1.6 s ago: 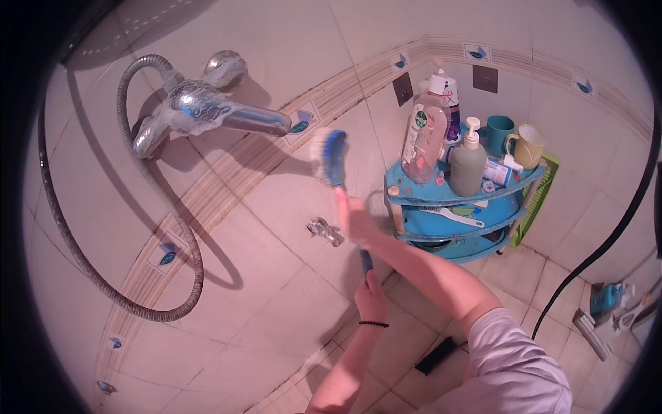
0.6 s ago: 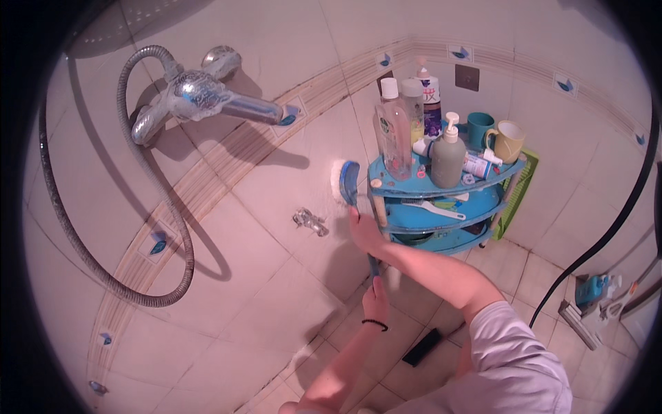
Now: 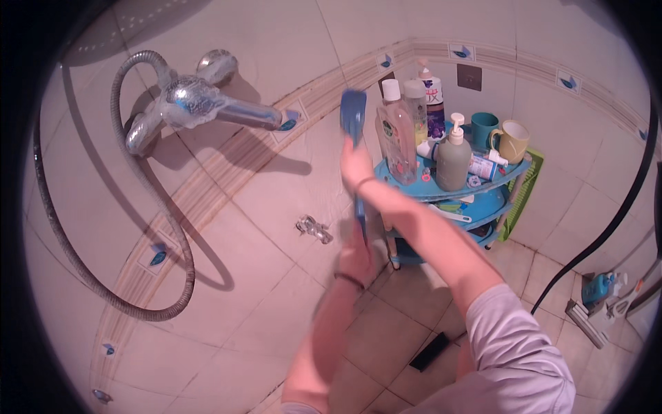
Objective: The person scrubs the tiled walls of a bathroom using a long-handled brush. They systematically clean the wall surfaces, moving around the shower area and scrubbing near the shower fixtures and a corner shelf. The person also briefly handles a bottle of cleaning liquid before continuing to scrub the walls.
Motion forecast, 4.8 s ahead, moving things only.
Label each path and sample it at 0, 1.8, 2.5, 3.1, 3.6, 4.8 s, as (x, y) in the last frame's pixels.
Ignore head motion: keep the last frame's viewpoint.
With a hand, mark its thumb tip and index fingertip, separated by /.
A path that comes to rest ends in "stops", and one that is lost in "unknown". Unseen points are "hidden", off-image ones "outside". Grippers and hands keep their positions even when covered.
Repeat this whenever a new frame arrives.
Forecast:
blue long-handled scrub brush: (355, 137) (321, 128) (226, 181) (243, 154) (262, 275) (276, 321)
left hand: (355, 225)/(363, 234) (311, 261)/(320, 272) (275, 301)/(282, 315) (262, 293)/(258, 308) (327, 340)/(333, 342) (271, 391)/(270, 398)
right hand: (348, 138)/(349, 156) (296, 154)/(299, 180) (237, 188)/(238, 206) (246, 163)/(238, 187) (265, 289)/(272, 291) (270, 328)/(271, 337)

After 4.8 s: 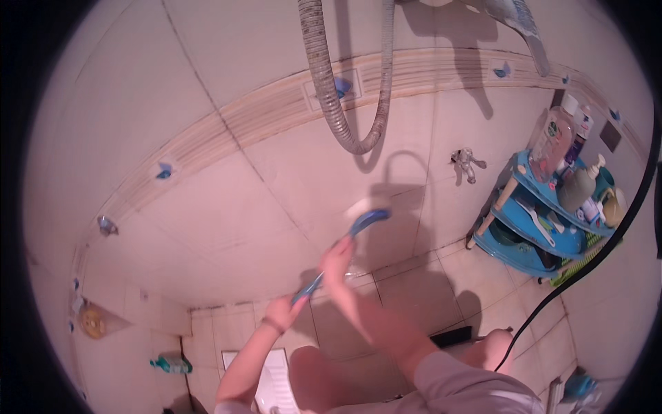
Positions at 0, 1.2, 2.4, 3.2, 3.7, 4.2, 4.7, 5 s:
blue long-handled scrub brush: (353, 232) (411, 207) (387, 252) (414, 251) (347, 275) (393, 272) (416, 266) (361, 297)
left hand: (305, 301)/(296, 307) (334, 269)/(330, 270) (332, 302)/(330, 313) (374, 283)/(367, 284) (309, 323)/(306, 326) (368, 307)/(363, 311) (385, 293)/(381, 303) (349, 335)/(349, 341)
right hand: (343, 237)/(336, 246) (406, 211)/(389, 217) (376, 253)/(364, 259) (403, 250)/(389, 254) (340, 290)/(325, 295) (382, 281)/(369, 286) (407, 272)/(394, 278) (361, 307)/(355, 314)

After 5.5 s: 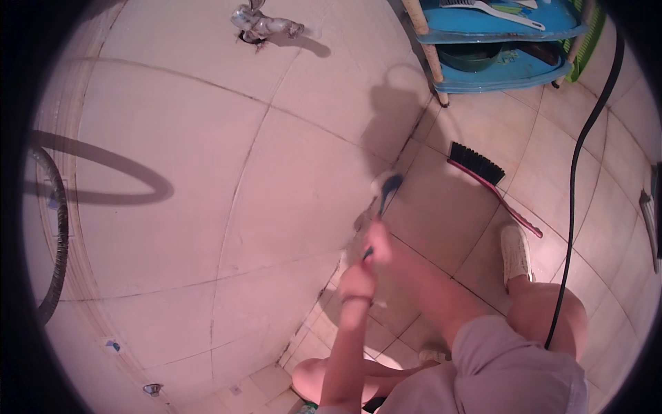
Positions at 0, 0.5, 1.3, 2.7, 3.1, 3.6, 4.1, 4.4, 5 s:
blue long-handled scrub brush: (382, 207) (370, 219) (351, 242) (353, 225) (357, 191) (359, 188) (346, 187) (328, 227) (312, 194)
left hand: (365, 264)/(361, 274) (349, 281)/(347, 285) (356, 309)/(354, 307) (341, 298)/(338, 295) (335, 281)/(330, 273) (334, 277)/(331, 270) (329, 290)/(340, 295) (322, 312)/(340, 326) (324, 298)/(349, 306)
right hand: (372, 222)/(364, 234) (358, 234)/(352, 250) (353, 252)/(351, 268) (350, 237)/(346, 251) (348, 207)/(343, 224) (350, 205)/(345, 221) (340, 216)/(335, 229) (336, 251)/(320, 269) (325, 231)/(324, 254)

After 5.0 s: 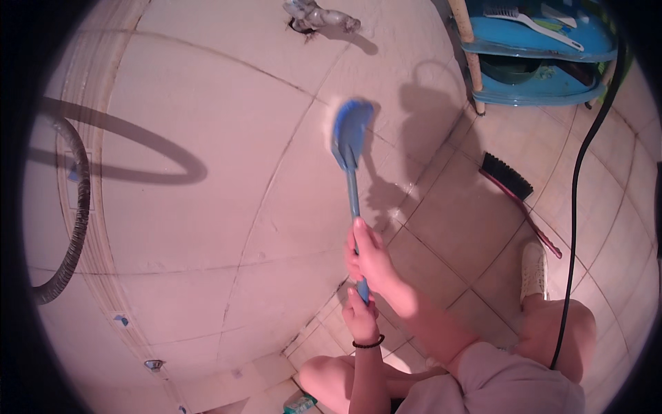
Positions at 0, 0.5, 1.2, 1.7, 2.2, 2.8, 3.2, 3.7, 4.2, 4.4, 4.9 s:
blue long-handled scrub brush: (352, 186) (307, 187) (313, 242) (296, 263) (266, 275) (277, 217) (303, 267) (314, 240) (314, 241) (289, 105) (299, 113)
left hand: (348, 292)/(371, 302) (341, 292)/(365, 302) (356, 300)/(373, 299) (363, 299)/(373, 302) (347, 305)/(361, 298) (353, 281)/(365, 275) (358, 297)/(370, 291) (356, 292)/(367, 284) (354, 290)/(365, 280) (333, 241)/(339, 235) (338, 241)/(343, 235)
right hand: (361, 225)/(357, 248) (338, 225)/(337, 250) (332, 264)/(337, 271) (316, 280)/(328, 283) (292, 282)/(307, 285) (298, 245)/(306, 253) (315, 282)/(327, 286) (316, 261)/(322, 263) (320, 261)/(325, 264) (277, 187)/(286, 201) (277, 185)/(284, 200)

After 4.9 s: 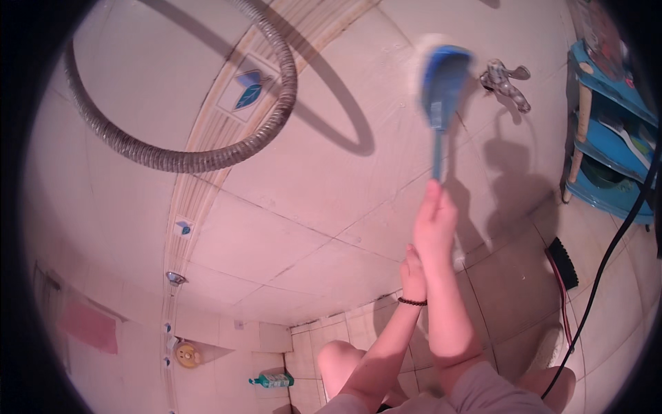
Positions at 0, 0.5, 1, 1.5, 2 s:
blue long-handled scrub brush: (439, 143) (438, 141) (422, 190) (294, 244) (313, 256)
left hand: (415, 259)/(420, 256) (421, 254)/(428, 258) (419, 285)/(417, 280) (391, 290)/(398, 298) (408, 292)/(411, 299)
right hand: (413, 194)/(407, 207) (414, 190)/(408, 209) (406, 230)/(404, 240) (321, 270)/(337, 271) (339, 274)/(356, 275)

